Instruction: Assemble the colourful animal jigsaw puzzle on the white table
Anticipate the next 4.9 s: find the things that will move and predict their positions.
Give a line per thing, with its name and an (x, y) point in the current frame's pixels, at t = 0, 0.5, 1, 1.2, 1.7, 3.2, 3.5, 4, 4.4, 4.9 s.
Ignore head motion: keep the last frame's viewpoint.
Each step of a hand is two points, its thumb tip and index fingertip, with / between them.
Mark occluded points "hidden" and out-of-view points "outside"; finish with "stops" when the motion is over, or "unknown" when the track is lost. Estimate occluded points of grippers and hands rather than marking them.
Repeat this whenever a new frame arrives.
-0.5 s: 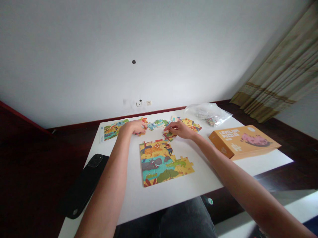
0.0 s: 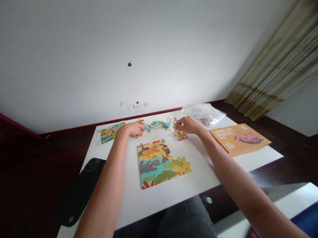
green and brown tree puzzle piece: (181, 135) (181, 135) (181, 135) (181, 135) (181, 135) (181, 135) (181, 135) (192, 142) (195, 142) (201, 142)
left hand: (141, 136)/(144, 132) (135, 134)/(136, 127) (140, 129)/(140, 122) (150, 128)/(150, 121) (155, 124)/(158, 124) (136, 124)/(138, 123) (153, 126)/(154, 125) (159, 131)/(160, 129) stops
right hand: (179, 127)/(176, 130) (182, 121)/(181, 119) (173, 123)/(172, 119) (174, 122)/(172, 118) (166, 129)/(166, 129) (162, 131)/(160, 124) (175, 122)/(172, 118) (190, 153)/(188, 144) (187, 139)/(184, 129) (176, 127)/(173, 119)

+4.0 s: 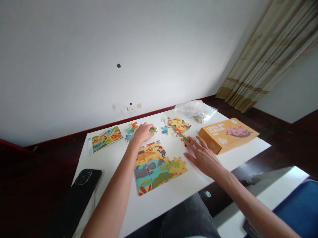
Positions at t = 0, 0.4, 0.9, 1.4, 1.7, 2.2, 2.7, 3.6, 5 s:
green and brown tree puzzle piece: (186, 141) (189, 141) (195, 140) stops
green foliage puzzle piece: hidden hidden hidden (151, 129) (147, 136) (141, 147) (136, 145) (136, 146) (136, 148)
left hand: (153, 133)/(155, 130) (155, 134)/(154, 130) (155, 134)/(155, 130) (138, 119)/(140, 117) (133, 124)/(136, 123) (142, 153)/(139, 144) (136, 150)/(136, 144) (136, 149)/(138, 147) (135, 141)/(137, 141)
right hand: (186, 152)/(183, 143) (181, 138)/(178, 128) (170, 127)/(166, 119) (152, 131)/(149, 121) (145, 143)/(140, 137) (154, 161)/(146, 147) (156, 162)/(147, 150) (153, 159)/(147, 150) (149, 160)/(145, 151)

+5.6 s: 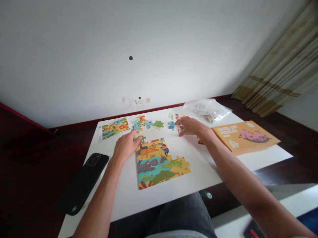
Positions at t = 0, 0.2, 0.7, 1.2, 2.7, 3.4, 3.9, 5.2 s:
green and brown tree puzzle piece: (200, 140) (200, 140) (200, 140) (200, 140) (185, 143) (171, 136) (192, 137) (193, 137)
pink and pale green puzzle piece: (180, 130) (180, 129) (165, 132) (160, 134) (172, 126) stops
left hand: (140, 138)/(139, 132) (140, 138)/(139, 133) (143, 139)/(143, 134) (143, 140)/(142, 136) (147, 145)/(142, 136) (148, 145)/(142, 136) (146, 145)/(142, 136) (143, 139)/(141, 131)
right hand: (180, 135)/(175, 127) (180, 135)/(174, 127) (161, 130)/(162, 128) (163, 133)/(158, 128) (187, 148)/(183, 139) (177, 138)/(170, 128) (198, 136)/(185, 135) (173, 120)/(170, 116)

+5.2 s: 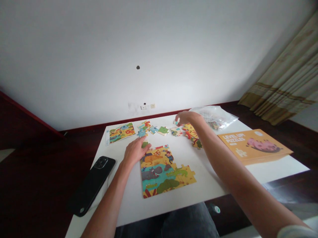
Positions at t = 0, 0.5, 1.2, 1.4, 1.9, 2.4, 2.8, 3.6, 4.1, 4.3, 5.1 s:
pale green and teal puzzle piece: (177, 122) (175, 127) (175, 128) (166, 129) (154, 141) (153, 139) (153, 138) (157, 133) hidden hidden hidden
left hand: (149, 144)/(146, 136) (140, 141)/(140, 131) (141, 141)/(141, 131) (145, 142)/(144, 136) (154, 152)/(147, 142) (154, 152)/(148, 141) (154, 152)/(150, 142) (151, 148)/(150, 143) (151, 145)/(150, 143) stops
right hand: (178, 126)/(175, 122) (180, 134)/(174, 128) (178, 129)/(175, 126) (171, 128)/(166, 125) (156, 139)/(152, 136) (155, 140)/(152, 138) (155, 142)/(154, 139) (159, 134)/(159, 132) (166, 128)/(164, 125) (164, 127)/(162, 124) (148, 135)/(148, 132)

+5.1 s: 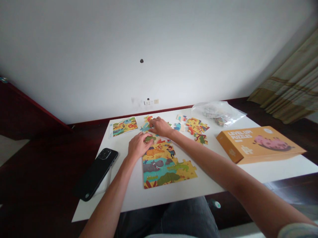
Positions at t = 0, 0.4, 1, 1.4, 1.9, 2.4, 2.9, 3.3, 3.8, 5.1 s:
pale green and teal puzzle piece: hidden hidden (162, 128) (163, 126) (160, 130) (172, 118) (183, 113) (181, 117) (181, 117) hidden
left hand: (152, 139)/(152, 138) (152, 140)/(152, 138) (152, 141)/(152, 137) (151, 141)/(151, 137) (160, 145)/(159, 139) (158, 144)/(159, 140) (157, 142)/(158, 140) (157, 142)/(158, 139) (159, 147)/(158, 139) (157, 147)/(155, 141)
right hand: (150, 130)/(151, 126) (154, 128)/(150, 123) (168, 133)/(159, 126) (167, 127)/(161, 122) (164, 134)/(162, 129) (174, 121)/(171, 118) (184, 113)/(182, 110) (180, 112)/(177, 110) (197, 119)/(195, 117) (170, 126)/(168, 118)

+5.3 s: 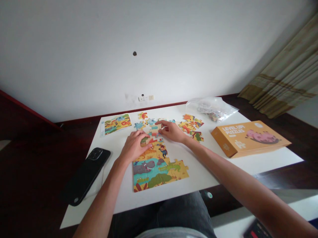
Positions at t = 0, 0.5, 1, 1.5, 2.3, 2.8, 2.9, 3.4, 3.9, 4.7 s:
pink and pale green puzzle piece: (155, 132) (155, 133) (155, 133) (153, 136) (148, 138) stops
blue elephant puzzle piece: (151, 122) (151, 122) (151, 122) (151, 122) (151, 122) (151, 122) (151, 122) (151, 122) (150, 120) (158, 133)
partly assembled animal jigsaw: (155, 167) (155, 167) (155, 167) (155, 167) (148, 164) stops
right hand: (160, 130)/(156, 124) (159, 133)/(156, 128) (159, 134)/(156, 129) (158, 135)/(156, 131) (163, 131)/(159, 131) (171, 121)/(169, 115) (171, 120)/(169, 114) (158, 120)/(159, 115) (151, 123)/(152, 117) (160, 131)/(158, 128)

